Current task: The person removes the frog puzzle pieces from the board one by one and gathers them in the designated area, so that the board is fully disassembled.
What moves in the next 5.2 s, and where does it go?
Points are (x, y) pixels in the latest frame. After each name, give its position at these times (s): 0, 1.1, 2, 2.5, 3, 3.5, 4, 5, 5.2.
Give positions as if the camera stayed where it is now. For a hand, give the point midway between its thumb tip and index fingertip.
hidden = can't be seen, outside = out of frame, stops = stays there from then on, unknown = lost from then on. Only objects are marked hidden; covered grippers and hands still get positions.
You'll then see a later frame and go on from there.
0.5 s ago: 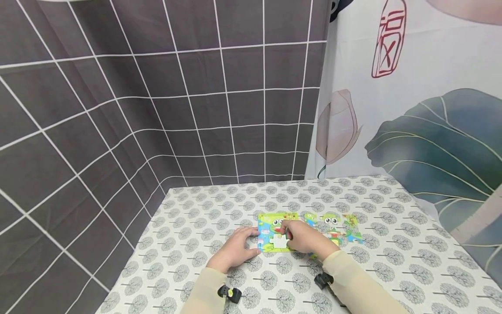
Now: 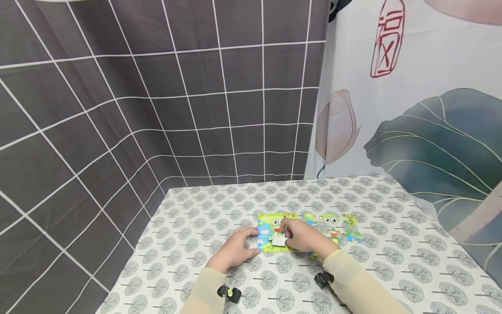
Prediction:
green frog belly puzzle piece: (279, 241) (311, 240) (331, 249) (338, 250) stops
right hand: (288, 240) (321, 241) (343, 251) (350, 254) (346, 251) (316, 241) (299, 244) stops

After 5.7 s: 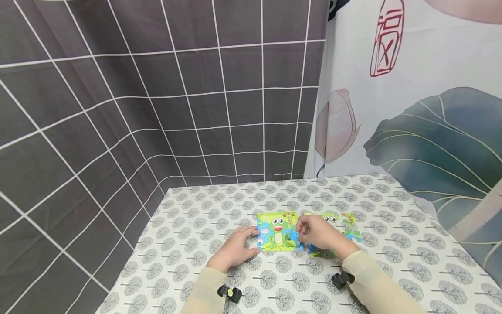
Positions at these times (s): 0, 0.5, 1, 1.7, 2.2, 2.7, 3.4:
blue and green corner puzzle piece: (294, 238) (305, 238) (323, 237) (347, 242) (358, 249) stops
right hand: (302, 238) (314, 236) (334, 236) (358, 244) (369, 246) stops

